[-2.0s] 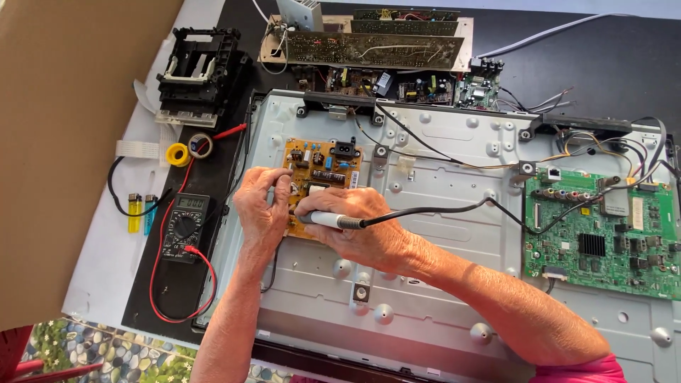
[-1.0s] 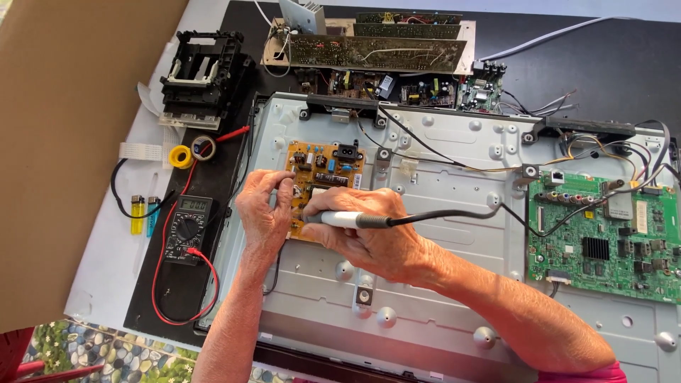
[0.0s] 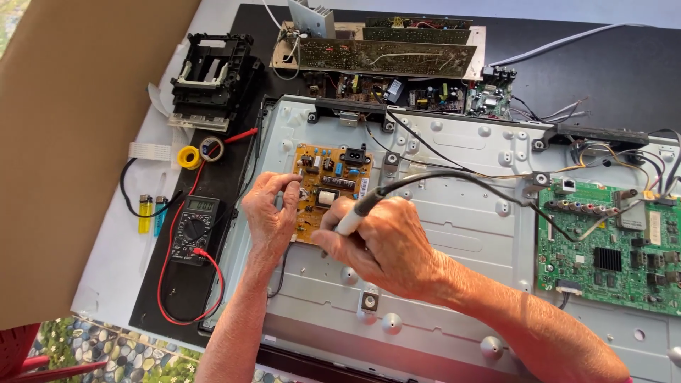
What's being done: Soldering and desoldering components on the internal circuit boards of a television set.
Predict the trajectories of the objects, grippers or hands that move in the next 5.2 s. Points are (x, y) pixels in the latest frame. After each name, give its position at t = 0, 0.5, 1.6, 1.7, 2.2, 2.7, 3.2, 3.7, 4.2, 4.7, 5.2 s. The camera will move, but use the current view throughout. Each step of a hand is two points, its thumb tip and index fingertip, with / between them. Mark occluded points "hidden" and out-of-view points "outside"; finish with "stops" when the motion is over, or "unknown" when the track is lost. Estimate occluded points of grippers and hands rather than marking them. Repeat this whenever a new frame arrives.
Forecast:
white and grey soldering iron: (350, 221) (338, 229) (340, 222) (338, 224) (335, 227) (337, 226) (332, 233) (335, 234) (331, 233) (329, 236) (335, 230)
right hand: (317, 228)/(327, 234) (311, 236)/(319, 231) (318, 228)/(318, 221) (317, 230)/(316, 221) (314, 234)/(311, 223) (315, 230)/(312, 217) (311, 234)/(307, 221) (312, 234)/(310, 221) (311, 235)/(305, 222) stops

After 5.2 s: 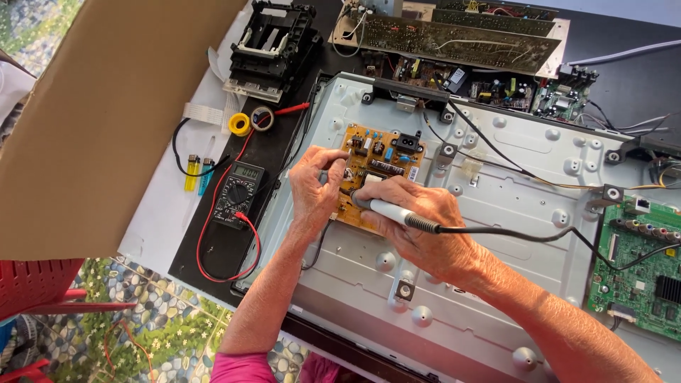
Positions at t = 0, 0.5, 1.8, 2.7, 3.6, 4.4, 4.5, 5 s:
white and grey soldering iron: (390, 212) (390, 211) (385, 213) (384, 211) (380, 213) (404, 206) (406, 204) (400, 208)
left hand: (342, 157)/(349, 156) (308, 147)/(322, 138) (319, 150)/(328, 140) (332, 150)/(330, 134) (341, 153)/(344, 145) (334, 151)/(342, 147) stops

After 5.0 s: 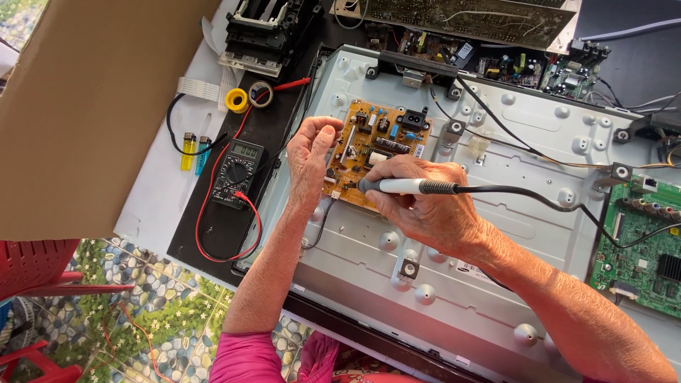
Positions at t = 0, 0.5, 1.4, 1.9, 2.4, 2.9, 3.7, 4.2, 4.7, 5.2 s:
white and grey soldering iron: (401, 185) (401, 187) (396, 190) (404, 187) (397, 191) (400, 191) (396, 194) (400, 190) (387, 188) (384, 188)
left hand: (332, 126)/(343, 125) (334, 127)/(345, 127) (336, 130)/(349, 130) (338, 132)/(350, 131) (343, 132)/(354, 135) stops

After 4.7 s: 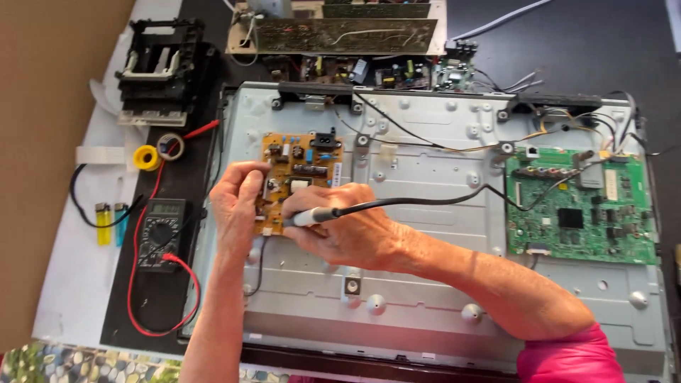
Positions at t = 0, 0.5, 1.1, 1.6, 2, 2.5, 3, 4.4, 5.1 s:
white and grey soldering iron: (305, 217) (303, 218) (303, 218) (302, 217) (302, 220) (302, 225) (303, 221) (308, 220) (320, 220)

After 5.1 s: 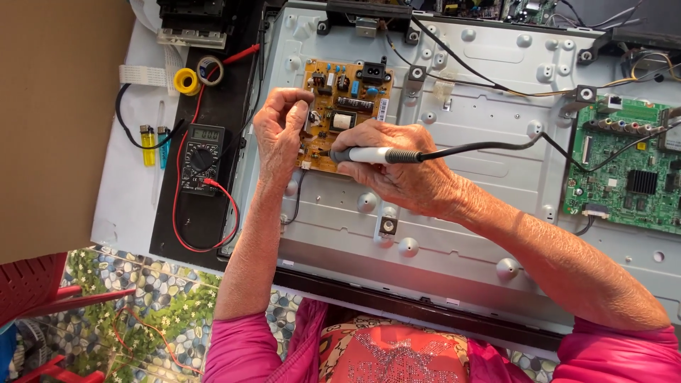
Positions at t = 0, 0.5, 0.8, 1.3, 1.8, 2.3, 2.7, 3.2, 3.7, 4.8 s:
white and grey soldering iron: (369, 155) (424, 129) (444, 150) (432, 142) (419, 141) (418, 143) (424, 142) (436, 134) (432, 135) (434, 143)
left hand: (303, 100)/(312, 97) (308, 101)/(315, 99) (313, 124)/(316, 104) (343, 144)/(349, 134) (346, 144)/(347, 134) (344, 144)/(350, 136) (343, 143)/(350, 135) (349, 149)/(352, 133) (360, 149)/(367, 139) (358, 148)/(364, 139)
right hand: (339, 159)/(334, 145) (370, 140)/(374, 126) (396, 163)/(404, 147) (390, 154)/(393, 134) (384, 144)/(383, 132) (382, 149)/(380, 135) (386, 145)/(387, 134) (404, 136)/(404, 125) (397, 136)/(402, 123) (398, 138)/(401, 126)

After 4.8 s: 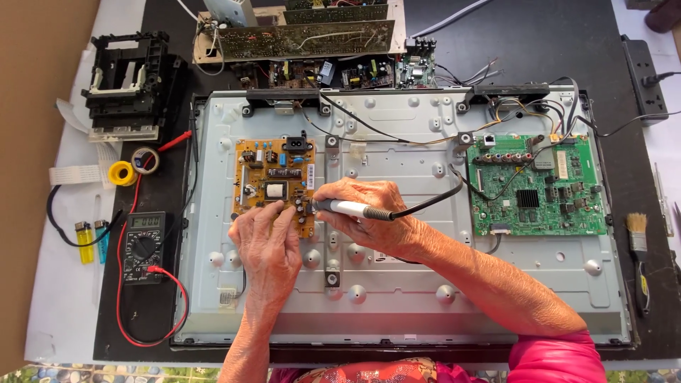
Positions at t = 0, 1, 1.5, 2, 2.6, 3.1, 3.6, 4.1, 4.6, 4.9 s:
white and grey soldering iron: (348, 209) (357, 204) (368, 201) (367, 197) (370, 192) (370, 192) (363, 193) stops
left hand: (290, 218)/(294, 209) (281, 215)/(294, 205) (278, 216)/(291, 204) (280, 216)/(292, 205) (284, 213)/(292, 204) (287, 214)/(294, 198) (282, 217)/(298, 195) stops
right hand: (316, 210)/(316, 199) (323, 205)/(324, 197) (328, 201)/(327, 192) (330, 197)/(328, 190) (332, 193)/(332, 186) (333, 192)/(332, 184) (330, 194)/(330, 184) (327, 193)/(328, 184) stops

